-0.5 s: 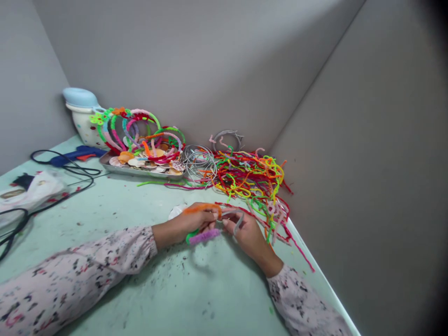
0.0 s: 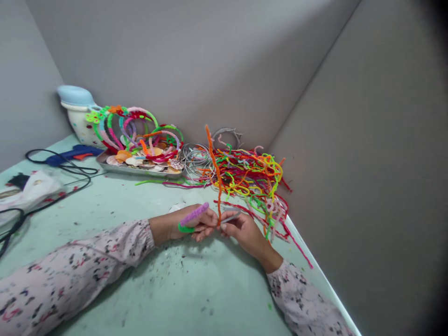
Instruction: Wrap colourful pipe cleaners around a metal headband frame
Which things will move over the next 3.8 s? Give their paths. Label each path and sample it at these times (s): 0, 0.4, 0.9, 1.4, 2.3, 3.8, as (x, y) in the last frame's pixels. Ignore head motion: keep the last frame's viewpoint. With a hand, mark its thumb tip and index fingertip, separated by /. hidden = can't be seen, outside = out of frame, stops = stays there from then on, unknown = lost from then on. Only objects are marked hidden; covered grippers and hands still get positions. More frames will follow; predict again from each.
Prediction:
metal headband partly wrapped in purple and green: (212, 225) (212, 227) (214, 217) (215, 216) (215, 218) (214, 225)
orange pipe cleaner: (217, 172) (199, 209) (227, 273) (237, 273) (240, 276) (248, 280)
left hand: (219, 224)/(216, 228) (217, 227)/(217, 231) (222, 217)/(217, 223) (219, 215)/(218, 222) (222, 217)/(218, 224) (221, 223)/(219, 229)
right hand: (221, 226)/(219, 223) (222, 229)/(219, 225) (226, 220)/(222, 215) (224, 216)/(222, 215) (224, 221)/(223, 218) (222, 228)/(222, 223)

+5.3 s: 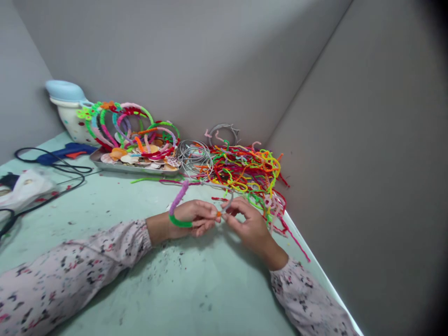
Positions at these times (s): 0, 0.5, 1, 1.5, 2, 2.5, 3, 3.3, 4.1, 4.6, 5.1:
metal headband partly wrapped in purple and green: (211, 218) (211, 206) (213, 210) (214, 212) (215, 214) (214, 214) (212, 220) (211, 223) (211, 225) (212, 226) (213, 208)
orange pipe cleaner: (242, 224) (252, 212) (252, 207) (237, 177) (199, 160) (223, 173) (199, 167) (191, 173) (194, 177) (201, 188) (250, 263)
left hand: (218, 216)/(219, 220) (218, 205)/(217, 212) (216, 209)/(218, 216) (219, 210)/(217, 219) (222, 213)/(216, 220) (222, 214)/(217, 219) (220, 218)/(218, 222) (218, 224)/(216, 224) (216, 223)/(217, 226) (217, 224)/(217, 227) (219, 206)/(216, 212)
right hand: (226, 215)/(222, 209) (223, 211)/(220, 209) (224, 211)/(222, 210) (225, 212)/(223, 211) (226, 215)/(223, 214) (224, 214)/(222, 212) (222, 219)/(220, 220) (220, 221)/(218, 224) (220, 222)/(220, 220) (221, 222)/(220, 221) (222, 214)/(219, 207)

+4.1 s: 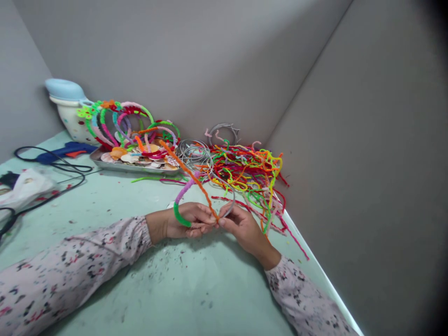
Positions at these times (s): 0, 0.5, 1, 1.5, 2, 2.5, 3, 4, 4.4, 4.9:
metal headband partly wrapped in purple and green: (211, 224) (212, 225) (212, 207) (214, 210) (214, 211) (214, 216) (212, 220) (212, 203) (214, 208) (215, 211)
orange pipe cleaner: (194, 176) (201, 187) (249, 261) (238, 268) (243, 264) (248, 265) (248, 265) (247, 215) (253, 214) (251, 205)
left hand: (216, 222)/(217, 225) (217, 223)/(217, 225) (219, 205)/(216, 211) (218, 210)/(217, 216) (221, 211)/(217, 217) (220, 214)/(218, 219) (218, 217)/(217, 223) (219, 200)/(216, 207) (220, 207)/(221, 214) (219, 210)/(220, 217)
right hand: (220, 220)/(220, 219) (220, 220)/(219, 220) (221, 213)/(219, 206) (222, 212)/(219, 208) (223, 212)/(221, 212) (221, 215)/(220, 215) (221, 218)/(219, 219) (227, 211)/(223, 211) stops

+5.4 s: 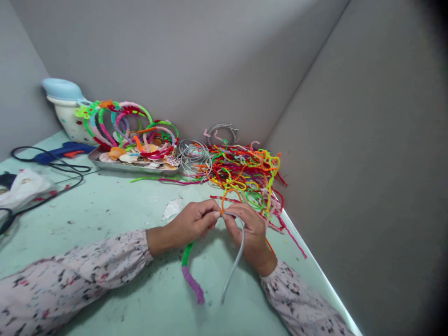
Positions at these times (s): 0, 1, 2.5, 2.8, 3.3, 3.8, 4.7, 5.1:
metal headband partly wrapped in purple and green: (214, 215) (214, 214) (211, 231) (212, 232) (211, 230) (213, 215) stops
orange pipe cleaner: (236, 191) (210, 164) (190, 192) (199, 187) (195, 188) (201, 202) (243, 270) (243, 261)
left hand: (220, 214)/(218, 223) (222, 215)/(218, 224) (218, 230)/(220, 238) (217, 229)/(220, 237) (216, 228)/(219, 236) (222, 214)/(220, 218) (218, 213)/(219, 218) (217, 214)/(218, 219)
right hand: (226, 216)/(223, 214) (227, 216)/(224, 215) (221, 228)/(222, 231) (222, 227)/(221, 224) (221, 225)/(221, 225) (224, 213)/(221, 205) (220, 214)/(219, 212) (221, 214)/(220, 214)

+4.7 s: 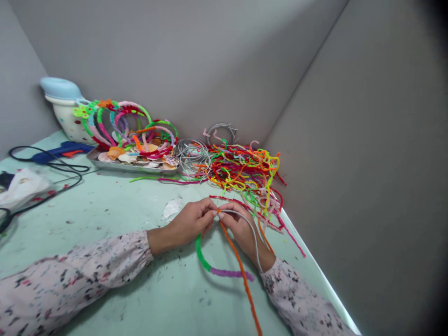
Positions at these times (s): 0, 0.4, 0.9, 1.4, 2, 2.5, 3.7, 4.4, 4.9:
metal headband partly wrapped in purple and green: (212, 212) (212, 213) (211, 215) (212, 220) (210, 224) (207, 231) (214, 209) (209, 199) (198, 191)
orange pipe cleaner: (242, 269) (242, 260) (237, 242) (230, 240) (251, 260) (249, 261) (244, 196) (218, 165) (199, 161)
left hand: (217, 213)/(218, 217) (217, 213)/(217, 218) (218, 214)/(215, 219) (217, 219)/(214, 222) (214, 224)/(212, 227) (210, 228)/(213, 234) (220, 209)/(220, 215) (215, 200)/(214, 207) (204, 189)/(201, 194)
right hand: (219, 214)/(219, 212) (220, 214)/(219, 214) (221, 216)/(219, 216) (220, 221)/(219, 221) (221, 226)/(217, 225) (219, 230)/(215, 228) (225, 213)/(223, 211) (220, 202)/(218, 200) (206, 188)/(204, 191)

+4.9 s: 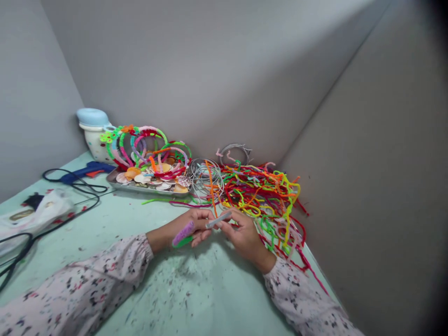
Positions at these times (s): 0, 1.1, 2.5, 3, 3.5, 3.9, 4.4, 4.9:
orange pipe cleaner: (212, 191) (214, 192) (213, 191) (220, 198) (245, 254) stops
right hand: (219, 223)/(217, 226) (218, 223)/(217, 226) (218, 225)/(218, 226) (221, 221)/(219, 217) (223, 217)/(220, 216) (220, 220)/(219, 219) stops

